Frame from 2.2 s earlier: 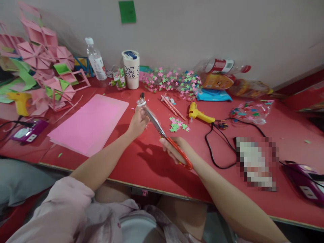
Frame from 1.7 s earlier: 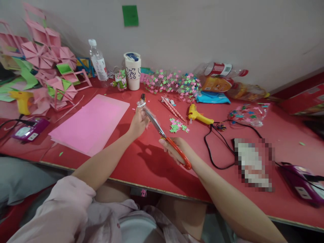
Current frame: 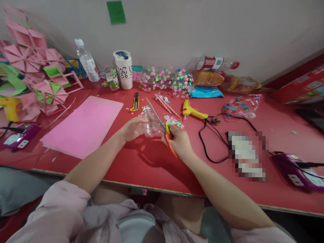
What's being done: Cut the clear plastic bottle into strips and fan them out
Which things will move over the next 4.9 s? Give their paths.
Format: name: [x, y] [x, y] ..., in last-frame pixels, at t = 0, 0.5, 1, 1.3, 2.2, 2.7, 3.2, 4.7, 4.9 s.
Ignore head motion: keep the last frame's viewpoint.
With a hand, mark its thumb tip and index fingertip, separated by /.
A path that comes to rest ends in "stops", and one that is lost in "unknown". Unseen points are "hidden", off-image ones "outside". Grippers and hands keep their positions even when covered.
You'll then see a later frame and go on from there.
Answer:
clear plastic bottle top: [150, 123] [132, 104] [133, 107] [133, 107] [133, 108] [134, 109] [134, 110] [128, 108] [128, 108]
scissors with red and yellow handles: [165, 130] [161, 135] [162, 134] [162, 133] [162, 132] [161, 134] [162, 134] [157, 137] [157, 138]
left hand: [148, 119]/[153, 116] [127, 96]/[135, 102] [131, 98]/[133, 103] [129, 99]/[136, 105] [133, 107]/[137, 105] [133, 106]/[137, 106] [132, 105]/[137, 107] [134, 104]/[130, 105] [134, 104]/[131, 102]
right hand: [162, 135]/[172, 137] [152, 143]/[168, 145] unknown

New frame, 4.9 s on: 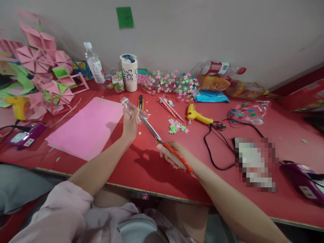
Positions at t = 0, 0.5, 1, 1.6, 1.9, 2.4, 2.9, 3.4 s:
clear plastic bottle top: [133, 110] [133, 109] [133, 109] [137, 110] [137, 110] [138, 110] stops
left hand: [139, 106]/[136, 105] [141, 106]/[135, 107] [141, 106]/[135, 109] [144, 111]/[140, 110] [143, 110]/[140, 109] [145, 111]/[142, 109] stops

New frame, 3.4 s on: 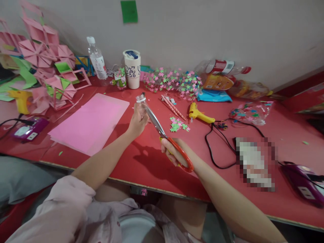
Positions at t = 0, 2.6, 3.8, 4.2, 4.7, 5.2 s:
clear plastic bottle top: [142, 108] [144, 110] [149, 117] [145, 114] [137, 107] [140, 109]
scissors with red and yellow handles: [165, 137] [161, 137] [171, 131] [169, 133] [169, 138] [167, 138]
left hand: [150, 110]/[145, 107] [150, 112]/[147, 107] [147, 115]/[151, 111] [141, 115]/[145, 109] [135, 109]/[138, 103] [144, 106]/[143, 105]
right hand: [159, 137]/[165, 151] [160, 137]/[160, 157] [163, 131]/[165, 144] [162, 136]/[166, 148] [162, 144]/[171, 152] [159, 141]/[168, 151]

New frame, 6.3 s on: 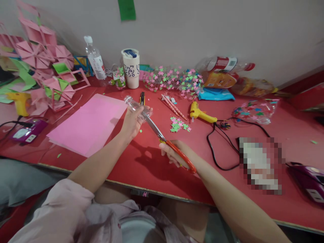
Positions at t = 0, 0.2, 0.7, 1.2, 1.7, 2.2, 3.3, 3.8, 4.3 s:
clear plastic bottle top: [136, 108] [135, 108] [138, 109] [137, 107] [140, 109] [141, 110] stops
left hand: [144, 106]/[139, 106] [143, 106]/[138, 105] [146, 107]/[139, 105] [146, 106]/[139, 104] [149, 108]/[141, 105] [152, 110]/[146, 109] [151, 111]/[147, 110] [151, 113]/[147, 109] [152, 114]/[147, 111]

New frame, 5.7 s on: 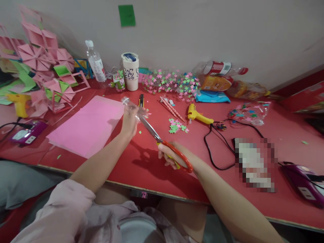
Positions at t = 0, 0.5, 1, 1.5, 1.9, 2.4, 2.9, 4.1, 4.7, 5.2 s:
clear plastic bottle top: [134, 109] [144, 113] [137, 111] [135, 111] [133, 112] [131, 109] [134, 110] [132, 108] [136, 109] [139, 112]
scissors with red and yellow handles: [161, 141] [172, 121] [171, 133] [167, 135] [166, 137] [164, 140] stops
left hand: [140, 106]/[136, 107] [145, 112]/[146, 110] [137, 109]/[140, 109] [134, 107]/[138, 106] [137, 107]/[137, 108] [136, 106]/[134, 106] [140, 108]/[139, 108] [139, 107]/[137, 106] [143, 109]/[139, 107] [148, 110]/[143, 110]
right hand: [155, 143]/[161, 156] [162, 123]/[171, 133] [162, 138]/[171, 147] [159, 138]/[168, 149] [157, 140]/[166, 152] [155, 147]/[165, 154] [155, 146]/[164, 154] [151, 145]/[165, 152] [151, 145]/[165, 152] [154, 140]/[162, 151]

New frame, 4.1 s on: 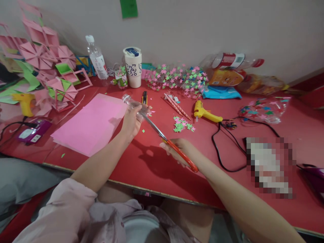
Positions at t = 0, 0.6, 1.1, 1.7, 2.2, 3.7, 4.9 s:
clear plastic bottle top: [135, 106] [139, 107] [142, 110] [143, 111] [143, 110] [143, 112] [140, 108]
scissors with red and yellow handles: [166, 140] [166, 140] [167, 140] [167, 138] [167, 138] [167, 137] [173, 132]
left hand: [142, 105]/[139, 104] [146, 107]/[142, 105] [151, 108]/[146, 108] [152, 109]/[149, 110] [151, 110]/[149, 111] [155, 112]/[151, 112] [144, 110]/[143, 105]
right hand: [155, 145]/[169, 152] [155, 145]/[170, 153] [158, 140]/[167, 151] [158, 139]/[166, 152] [157, 140]/[169, 153] [158, 138]/[169, 151] [162, 133]/[170, 147]

